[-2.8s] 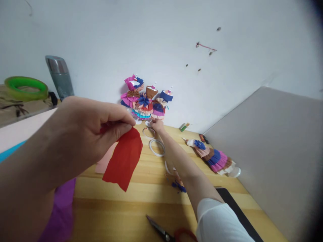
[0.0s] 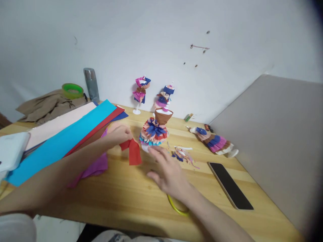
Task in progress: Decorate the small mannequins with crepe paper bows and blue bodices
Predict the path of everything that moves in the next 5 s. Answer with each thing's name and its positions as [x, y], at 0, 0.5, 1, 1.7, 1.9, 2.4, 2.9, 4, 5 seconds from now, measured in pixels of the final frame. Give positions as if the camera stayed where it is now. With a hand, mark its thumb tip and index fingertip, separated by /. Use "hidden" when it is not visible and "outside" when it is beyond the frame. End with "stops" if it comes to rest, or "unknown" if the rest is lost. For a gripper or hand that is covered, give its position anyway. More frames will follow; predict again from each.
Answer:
small red crepe paper scrap: [134, 151] [133, 175] [135, 178] stops
narrow pink crepe paper strip: hidden [130, 144] [130, 144] [130, 144] [130, 144] [130, 144] [132, 143] [183, 127] [178, 117]
wide pink crepe paper piece: [119, 128] [119, 128] [119, 129] [117, 132] [111, 143] [108, 142] [118, 140] stops
left hand: [131, 138]/[129, 140] [123, 139]/[119, 144] unknown
right hand: [152, 167]/[148, 152] [145, 178]/[139, 180] [144, 183]/[137, 172] [155, 142]/[151, 137] [169, 138]/[164, 134] [201, 132]/[203, 127] [193, 135]/[191, 130] [172, 133]/[174, 135] [183, 116]/[183, 129]

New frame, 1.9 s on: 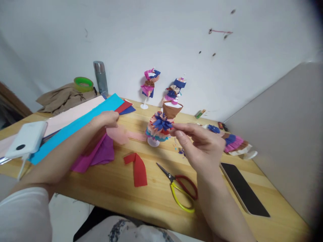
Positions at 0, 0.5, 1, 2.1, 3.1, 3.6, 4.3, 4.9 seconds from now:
narrow pink crepe paper strip: [136, 136] [136, 136] [137, 134] [193, 114] [188, 106] [185, 109] [185, 105] [178, 104]
wide pink crepe paper piece: [118, 134] [115, 132] [124, 131] stops
left hand: [115, 125]/[115, 124] [120, 117]/[119, 121] [130, 132]/[128, 133] [163, 121]/[164, 114] [165, 103]/[160, 112] [164, 110]/[158, 114] [163, 101]/[168, 103] [158, 99]/[159, 99]
right hand: [177, 131]/[172, 126] [215, 125]/[218, 119] [205, 129]/[202, 123] [181, 126]/[182, 129] [194, 109]/[193, 122] [190, 110]/[190, 122] [194, 109]/[194, 113] [184, 114]/[183, 116]

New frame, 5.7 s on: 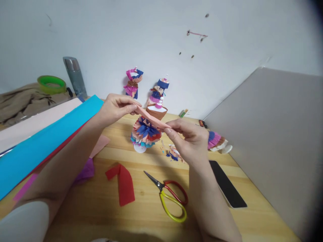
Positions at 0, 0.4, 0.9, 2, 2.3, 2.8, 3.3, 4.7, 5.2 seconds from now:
narrow pink crepe paper strip: [152, 119] [155, 117] [155, 116] [158, 114] [158, 115] [157, 116] [155, 117] [156, 120] [157, 121]
left hand: [138, 107]/[141, 107] [142, 109]/[144, 110] [141, 110]/[143, 112] [148, 108]/[147, 111] [149, 109]/[149, 111] [151, 109]/[149, 107] [149, 109]/[152, 106] [155, 112]/[154, 108] [146, 113]/[150, 111]
right hand: [164, 128]/[160, 128] [169, 122]/[168, 124] [171, 116]/[170, 118] [171, 109]/[166, 115] [170, 109]/[167, 111] [167, 111]/[164, 110] [164, 110]/[160, 109] [165, 114]/[163, 114] [171, 116]/[167, 118]

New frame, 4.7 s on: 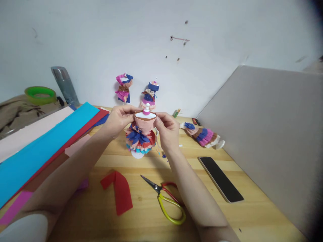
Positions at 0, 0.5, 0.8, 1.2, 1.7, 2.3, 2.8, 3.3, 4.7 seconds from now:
narrow pink crepe paper strip: [145, 124] [146, 124] [156, 122] [98, 168] [102, 166] stops
wide pink crepe paper piece: [78, 146] [78, 146] [78, 146] [81, 154] [93, 145] [128, 144] [142, 143] [149, 149] [149, 164]
left hand: [144, 117]/[144, 112] [136, 117]/[139, 115] [111, 103]/[115, 101] [93, 140]/[94, 139] [92, 136]/[92, 137] [119, 140]/[125, 135] [132, 140]/[129, 141] [125, 138]/[134, 136] [115, 129]/[121, 124]
right hand: [154, 117]/[152, 117] [160, 118]/[157, 121] [175, 121]/[173, 120] [117, 172]/[110, 180] [114, 162]/[106, 150] [142, 143]/[146, 150] [161, 130]/[158, 130] [173, 132]/[166, 134] [172, 150]/[173, 155]

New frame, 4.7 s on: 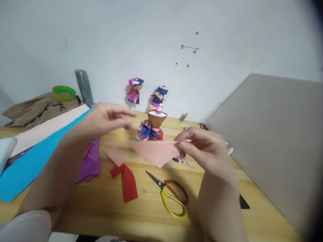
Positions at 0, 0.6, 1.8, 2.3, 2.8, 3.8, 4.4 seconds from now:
wide pink crepe paper piece: [157, 152] [106, 159] [121, 141] stops
long turquoise crepe paper sheet: [43, 151] [43, 151] [54, 142] [78, 122] [54, 139] stops
long red crepe paper sheet: [105, 117] [105, 117] [101, 120] [90, 118] [79, 137] stops
left hand: [131, 121]/[136, 118] [111, 122]/[109, 119] [103, 123]/[102, 123] [97, 112]/[96, 112] unknown
right hand: [178, 142]/[178, 146] [117, 154]/[119, 152] [116, 185]/[99, 181] [93, 187]/[86, 184] [115, 193]/[106, 187] [145, 164]/[139, 152] [142, 152]/[140, 146]

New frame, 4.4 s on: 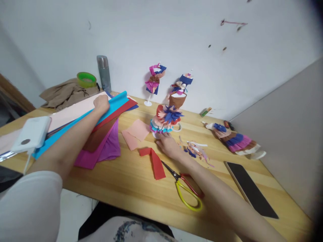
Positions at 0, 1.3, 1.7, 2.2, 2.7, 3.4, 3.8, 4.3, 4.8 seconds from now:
long turquoise crepe paper sheet: [81, 121] [130, 148] [128, 144] [124, 142] [124, 140] [127, 142] [125, 141] [129, 141] [130, 140]
scissors with red and yellow handles: [183, 185] [183, 185] [183, 185] [183, 185] [199, 189] [225, 201] [222, 191] [221, 187] [206, 178]
left hand: [109, 103]/[107, 101] [144, 139]/[146, 143] [148, 142]/[152, 142] [148, 158]/[145, 159] [151, 159]/[147, 161] [153, 147]/[149, 151] [153, 146]/[152, 149] [155, 141]/[149, 141] [155, 140]/[149, 141]

